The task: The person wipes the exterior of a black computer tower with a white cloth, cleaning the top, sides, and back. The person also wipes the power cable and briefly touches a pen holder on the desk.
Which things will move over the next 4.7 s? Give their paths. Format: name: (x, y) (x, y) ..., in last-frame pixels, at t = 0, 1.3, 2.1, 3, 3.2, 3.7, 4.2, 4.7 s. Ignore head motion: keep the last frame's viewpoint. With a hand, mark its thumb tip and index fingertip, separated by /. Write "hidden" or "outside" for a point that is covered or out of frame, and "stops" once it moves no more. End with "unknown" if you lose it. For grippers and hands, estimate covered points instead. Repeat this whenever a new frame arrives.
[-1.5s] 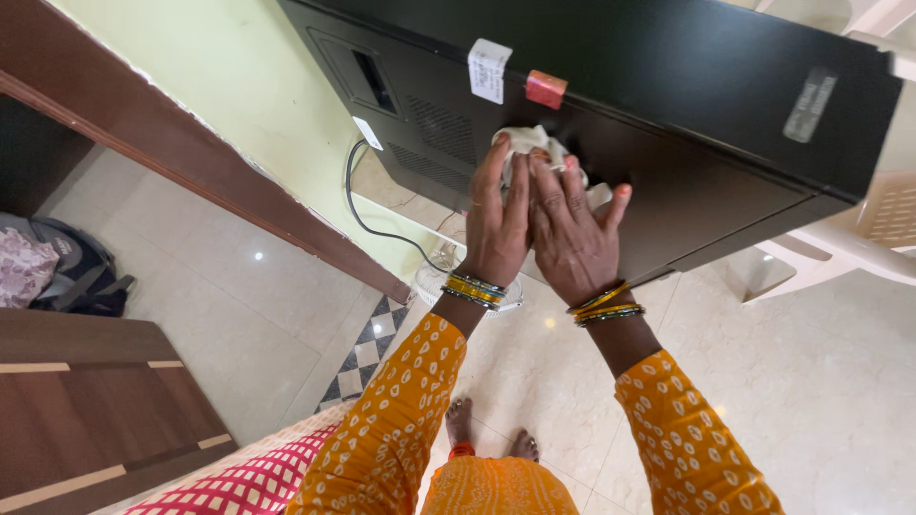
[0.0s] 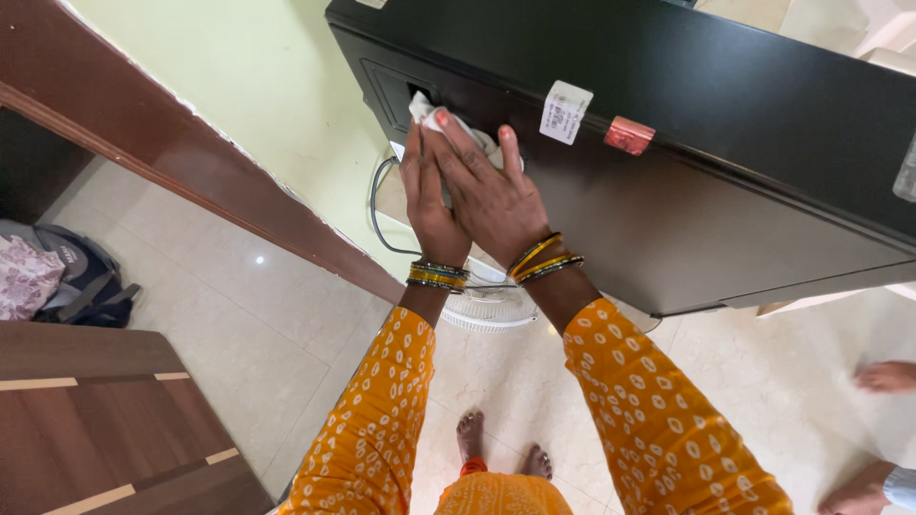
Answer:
white cloth: (455, 129) (497, 197) (547, 261) (508, 258) (508, 245) (526, 259) (441, 216) (431, 210)
left hand: (466, 162)/(427, 126) (534, 256)/(508, 206) (540, 247)/(522, 239) (486, 237)/(478, 229) (510, 242)/(492, 237) (540, 277)/(524, 259) (440, 209)/(423, 205) (432, 201)/(421, 198)
right hand: (450, 180)/(433, 135) (523, 236)/(493, 202) (574, 324)/(588, 289) (548, 348)/(580, 298) (548, 346)/(580, 298) (544, 349)/(578, 301) stops

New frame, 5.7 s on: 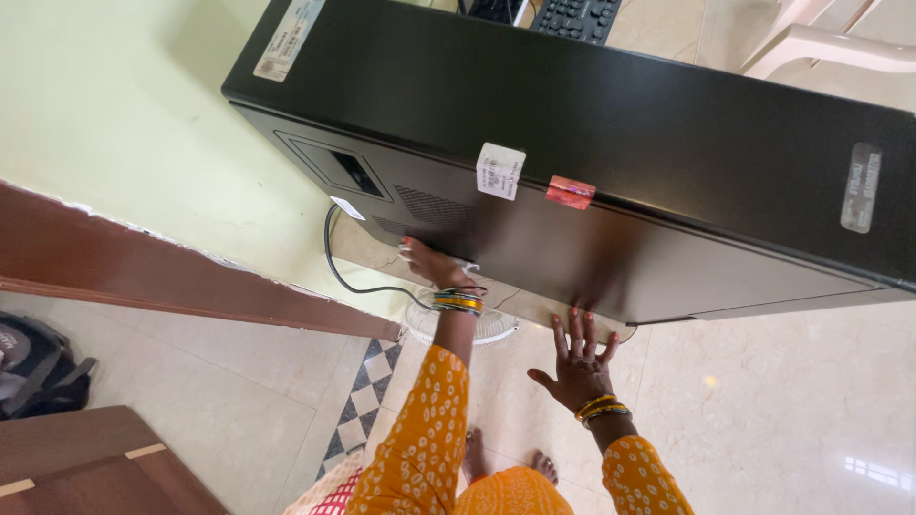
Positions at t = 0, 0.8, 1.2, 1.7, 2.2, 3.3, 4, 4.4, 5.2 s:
white cloth: (449, 263) (569, 328) (604, 338) (612, 304) (635, 310) (861, 275) outside outside (872, 134)
left hand: (442, 228)/(410, 236) (519, 290)/(543, 285) (608, 362)/(582, 321) (660, 306)/(609, 244) (658, 299)/(604, 240) (671, 295)/(602, 244) (675, 301)/(614, 248) (718, 299)/(650, 242) (847, 188)/(852, 110)
right hand: (528, 373)/(558, 317) (558, 359)/(576, 316) (621, 351)/(620, 323) (602, 326)/(580, 294) (647, 340)/(635, 310) (818, 292)/(884, 248) (890, 179)/outside (883, 168)/outside (849, 196)/(885, 103)

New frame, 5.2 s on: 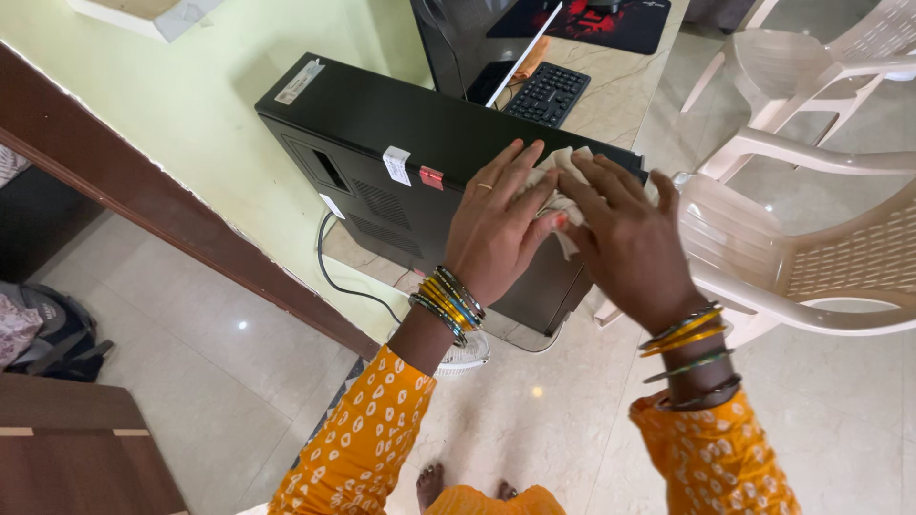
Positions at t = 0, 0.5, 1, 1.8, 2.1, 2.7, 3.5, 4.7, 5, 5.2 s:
white cloth: (564, 186) (588, 164) (526, 164) (412, 136) (337, 98) (330, 106) (355, 134) (356, 195) (404, 218) (443, 273)
left hand: (557, 217)/(554, 172) (577, 221)/(585, 176) (480, 173)/(477, 152) (359, 147)/(366, 116) (287, 114)/(295, 83) (299, 124)/(295, 91) (312, 159)/(300, 115) (346, 233)/(311, 195) (410, 243)/(365, 206) (451, 299)/(414, 263)
right hand: (560, 222)/(562, 168) (609, 203)/(593, 172) (491, 199)/(494, 155) (374, 175)/(383, 126) (309, 131)/(312, 90) (311, 134)/(297, 117) (317, 177)/(319, 116) (343, 247)/(321, 216) (394, 259)/(369, 221) (440, 305)/(418, 272)

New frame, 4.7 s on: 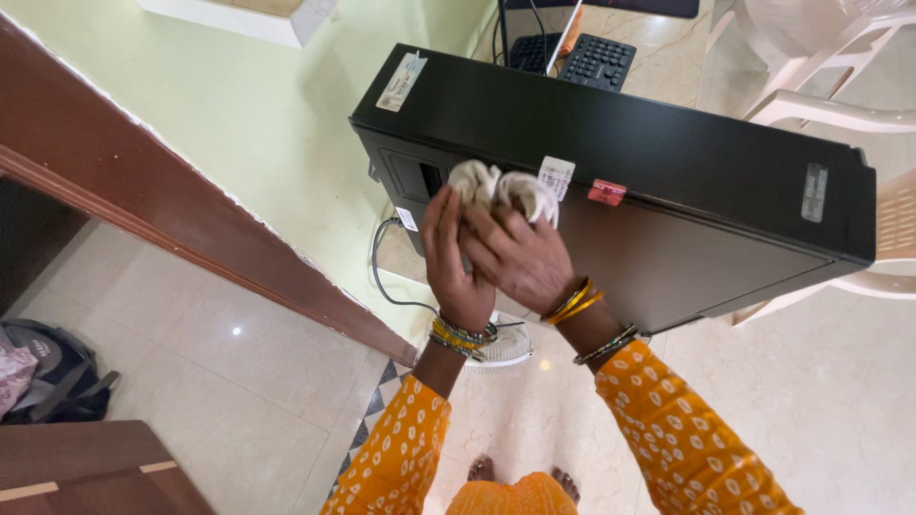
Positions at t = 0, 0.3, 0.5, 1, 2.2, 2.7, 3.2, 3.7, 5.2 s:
white cloth: (501, 193) (535, 212) (561, 264) (666, 214) (767, 148) (780, 245) (716, 282) (671, 308) (864, 202)
left hand: (492, 236)/(454, 199) (537, 237)/(490, 203) (570, 290)/(526, 257) (688, 273)/(629, 224) (750, 228)/(701, 167) (736, 225)/(687, 171) (733, 228)/(684, 175) (724, 231)/(680, 179) (736, 220)/(684, 176)
right hand: (484, 251)/(463, 220) (529, 257)/(502, 219) (562, 299)/(536, 266) (659, 269)/(646, 229) (769, 170)/(770, 123) (752, 253)/(821, 207) (670, 298)/(742, 274) (667, 335)/(688, 303) (850, 239)/(852, 192)

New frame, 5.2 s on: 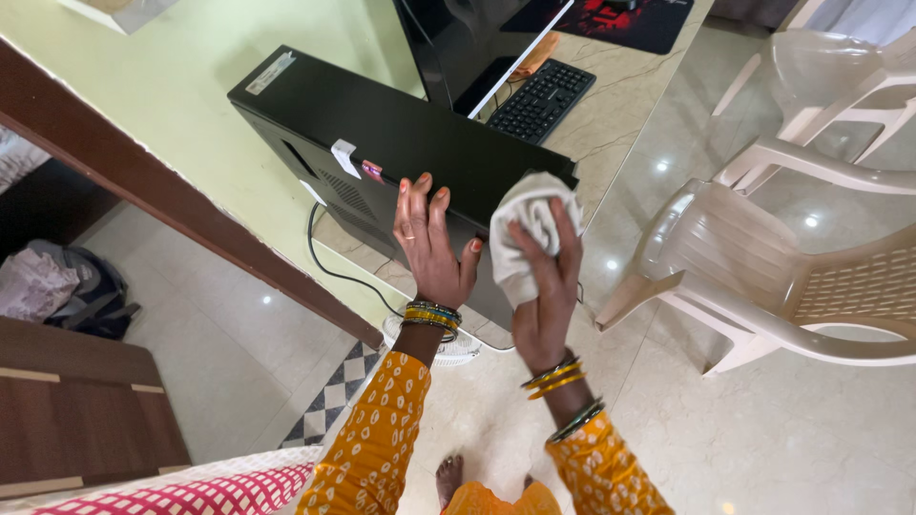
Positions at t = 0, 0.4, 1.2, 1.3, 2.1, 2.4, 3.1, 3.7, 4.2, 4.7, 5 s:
white cloth: (531, 229) (527, 279) (517, 323) (519, 327) (524, 343) (517, 369) (507, 325) (513, 343) (524, 348) (505, 352) (469, 319)
left hand: (476, 234)/(442, 190) (476, 241)/(442, 194) (475, 241)/(441, 191) (474, 242)/(440, 193) (474, 262)/(430, 227) (513, 374)/(511, 357) (509, 347)/(499, 312) (518, 367)/(511, 335) (532, 372)/(521, 339) (511, 379)/(497, 345) (478, 339)/(464, 321)
right hand: (525, 260)/(514, 217) (512, 301)/(541, 259) (515, 340)/(528, 314) (523, 336)/(531, 310) (525, 351)/(536, 317) (516, 395)/(528, 354) (518, 356)/(511, 325) (515, 368)/(515, 337) (528, 360)/(525, 333) (516, 359)/(510, 342) (528, 382)/(527, 362)

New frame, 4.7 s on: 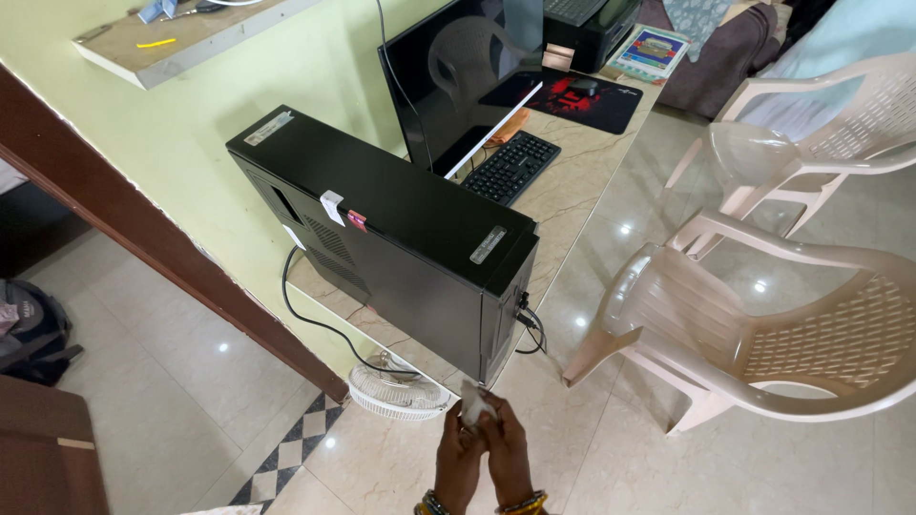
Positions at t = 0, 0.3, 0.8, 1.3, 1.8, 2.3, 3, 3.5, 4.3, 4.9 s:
white cloth: (475, 405) (439, 370) (453, 370) (479, 398) (490, 358) (497, 355) (492, 367) (486, 377) (493, 353) (495, 350)
left hand: (481, 434)/(467, 397) (447, 391)/(434, 372) (464, 377)/(450, 369) (489, 413)/(481, 394) (478, 403)/(462, 369) (480, 394)/(471, 371) (466, 394)/(465, 375) (467, 399)/(474, 383) (469, 401)/(476, 386) (478, 403)/(479, 378)
right hand: (486, 413)/(480, 394) (497, 438)/(497, 416) (538, 467)/(537, 454) (511, 433)/(513, 409) (488, 362)/(497, 337) (500, 347)/(508, 322) (497, 366)/(504, 347) (495, 371)/(502, 350) (492, 362)/(499, 342) (483, 367)/(500, 338)

